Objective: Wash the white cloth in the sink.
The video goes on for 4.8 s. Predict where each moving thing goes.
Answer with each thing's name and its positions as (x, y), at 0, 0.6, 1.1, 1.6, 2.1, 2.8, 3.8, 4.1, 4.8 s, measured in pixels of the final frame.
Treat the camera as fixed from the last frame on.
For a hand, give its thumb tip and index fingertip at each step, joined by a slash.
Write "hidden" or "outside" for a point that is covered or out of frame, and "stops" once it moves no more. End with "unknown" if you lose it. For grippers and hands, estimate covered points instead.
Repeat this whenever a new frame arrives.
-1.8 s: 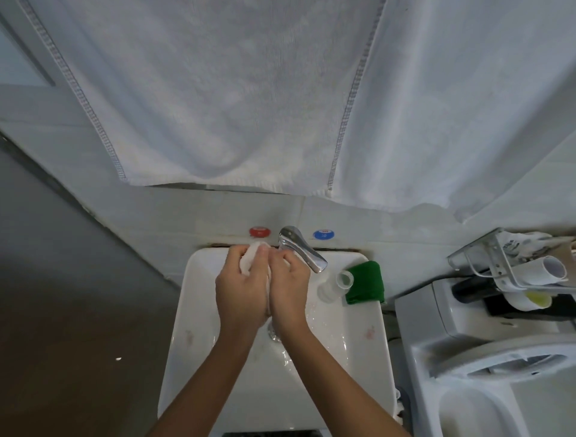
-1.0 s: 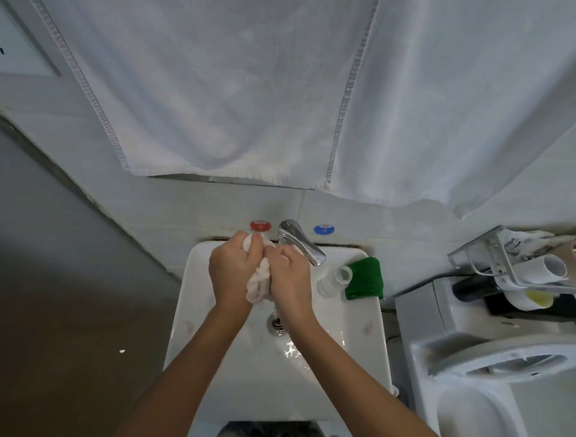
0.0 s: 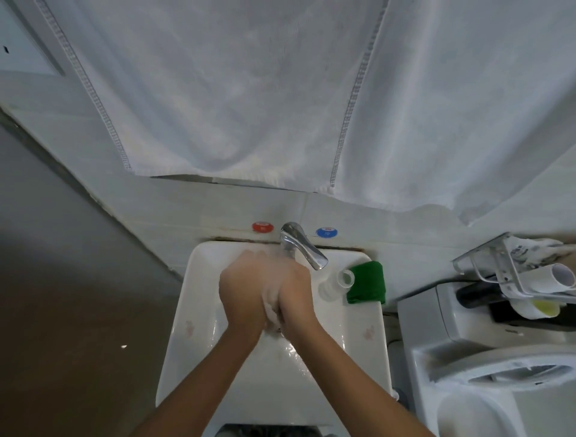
white cloth: (273, 296) (279, 294) (249, 274) (265, 275) (272, 265) (269, 284) (249, 275) (243, 280) (276, 273)
left hand: (260, 250)/(264, 276) (262, 260)/(258, 287) (237, 241)/(227, 256) (239, 281)/(234, 278) (271, 267)/(249, 274) (263, 241)/(261, 271) (231, 235)/(232, 263) (228, 240)/(218, 263) (288, 303)/(273, 249)
right hand: (271, 261)/(262, 270) (276, 247)/(277, 268) (274, 288)/(278, 285) (282, 283)/(275, 262) (293, 249)/(290, 251) (269, 247)/(265, 267) (257, 260)/(262, 278) (256, 297)/(265, 286) (297, 243)/(294, 234)

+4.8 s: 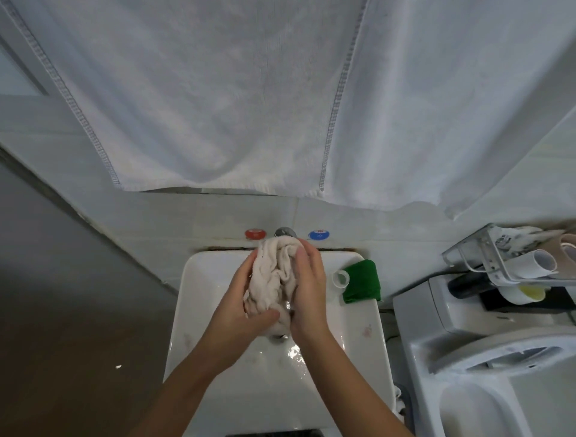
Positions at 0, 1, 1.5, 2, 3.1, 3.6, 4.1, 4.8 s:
white cloth: (272, 279) (272, 274) (292, 281) (264, 287) (270, 285) (275, 277) (275, 269) (264, 261)
left hand: (286, 308)/(268, 255) (238, 255)/(247, 271) (270, 243)/(283, 266) (254, 231)/(260, 252) (265, 250)/(255, 230) (281, 259)/(270, 227) (282, 259)/(272, 253) (269, 270)/(256, 222)
right hand: (291, 248)/(287, 239) (288, 224)/(291, 232) (279, 236)/(278, 241) (262, 254)/(260, 257) (274, 252)/(268, 243) (283, 239)/(276, 248) (270, 227)/(267, 237) (282, 235)/(277, 235)

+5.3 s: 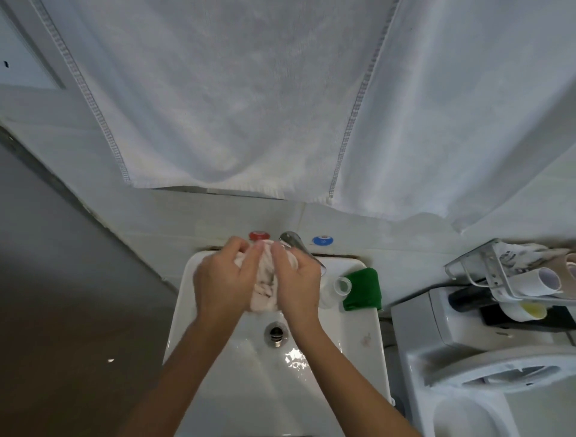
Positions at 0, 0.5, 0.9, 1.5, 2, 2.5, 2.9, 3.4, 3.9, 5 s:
white cloth: (265, 278) (263, 280) (268, 277) (270, 277) (282, 272) (274, 297) (277, 288) (291, 279) (289, 296) (271, 271)
left hand: (257, 240)/(252, 254) (255, 225)/(260, 240) (261, 242)/(261, 258) (262, 234)/(260, 251) (282, 265)/(276, 284) (272, 246)/(269, 265) (270, 243)/(271, 257) (289, 265)/(285, 283) (292, 279)/(280, 245) (258, 252)/(251, 240)
right hand: (274, 239)/(271, 264) (272, 250)/(262, 261) (274, 250)/(265, 265) (279, 260)/(265, 269) (294, 242)/(291, 259) (281, 263)/(276, 280) (285, 269)/(268, 278) (294, 258)/(287, 270) (286, 272)/(289, 264) (270, 295)/(265, 289)

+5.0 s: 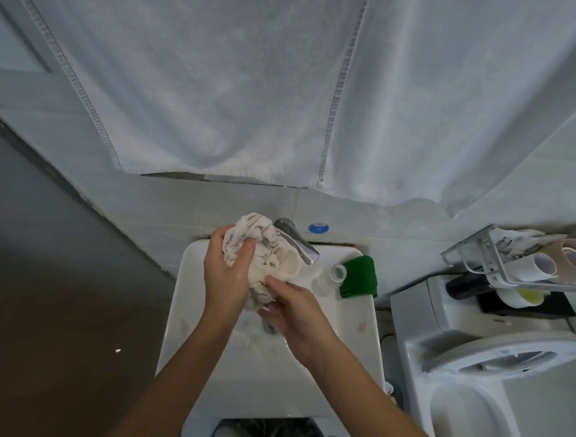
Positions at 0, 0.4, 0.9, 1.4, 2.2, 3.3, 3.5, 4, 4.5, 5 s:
white cloth: (263, 255) (266, 255) (266, 267) (245, 262) (254, 253) (259, 249) (266, 282) (258, 287) (278, 276) (266, 286)
left hand: (249, 236)/(242, 225) (253, 250)/(236, 233) (275, 240)/(254, 203) (214, 217)/(203, 210) (239, 237)/(226, 239) (259, 230)/(267, 246) (259, 234)/(266, 251) (259, 240)/(256, 262) (269, 257)/(270, 279) (264, 233)/(264, 249)
right hand: (261, 279)/(258, 274) (281, 267)/(280, 246) (261, 248)/(251, 236) (283, 295)/(281, 292) (271, 266)/(273, 266) (267, 232)/(254, 245) (267, 240)/(254, 254) (261, 258)/(244, 272) (282, 239)/(268, 254) (266, 253)/(248, 263)

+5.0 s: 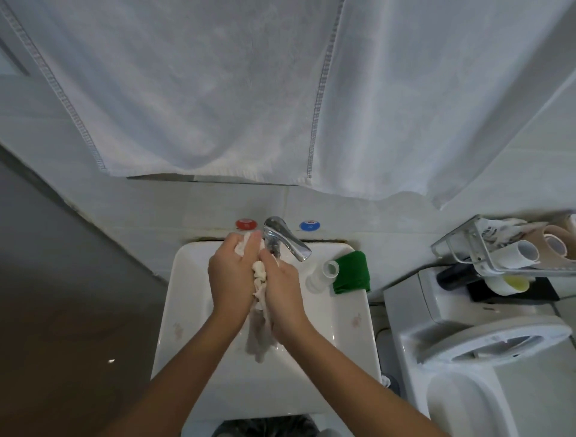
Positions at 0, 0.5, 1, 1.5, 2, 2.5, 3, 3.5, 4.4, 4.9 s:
white cloth: (259, 284) (267, 256) (265, 261) (268, 252) (261, 273) (265, 267) (259, 254) (253, 262) (273, 257) (256, 265)
left hand: (255, 231)/(256, 248) (267, 252)/(264, 248) (261, 227)/(260, 237) (263, 237)/(262, 248) (259, 232)/(250, 241) (273, 270)/(239, 222) (252, 250)/(233, 228) (239, 242)/(246, 257) (254, 241)/(263, 254) (242, 231)/(248, 247)
right hand: (258, 252)/(240, 262) (281, 234)/(262, 244) (266, 245)/(249, 253) (265, 239)/(256, 235) (258, 241)/(244, 254) (269, 245)/(259, 239) (264, 257)/(265, 240) (256, 243)/(247, 251) (268, 243)/(264, 246) (256, 254)/(244, 257)

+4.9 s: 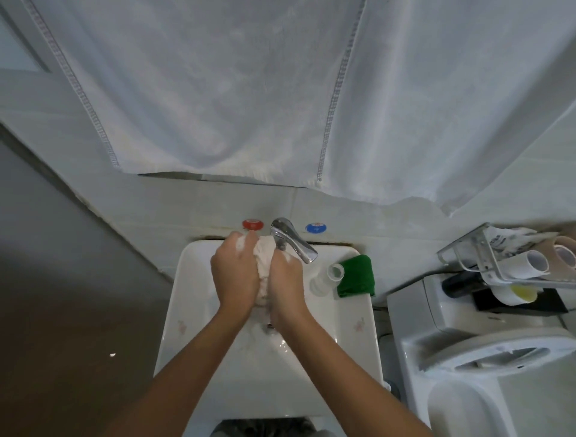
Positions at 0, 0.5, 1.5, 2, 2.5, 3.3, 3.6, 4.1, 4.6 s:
white cloth: (263, 266) (267, 252) (256, 257) (265, 255) (270, 258) (265, 258) (266, 264) (269, 274) (269, 265)
left hand: (250, 231)/(255, 247) (253, 238)/(256, 255) (246, 269)/(252, 205) (222, 267)/(222, 270) (228, 241)/(231, 218) (247, 228)/(262, 243) (248, 238)/(262, 253) (277, 255)/(262, 222) (255, 262)/(262, 251)
right hand: (263, 254)/(251, 258) (264, 244)/(258, 252) (260, 264)/(263, 246) (291, 230)/(292, 227) (302, 242)/(299, 229) (274, 241)/(267, 251) (273, 242)/(262, 255) (263, 248)/(270, 241) (275, 243)/(272, 235)

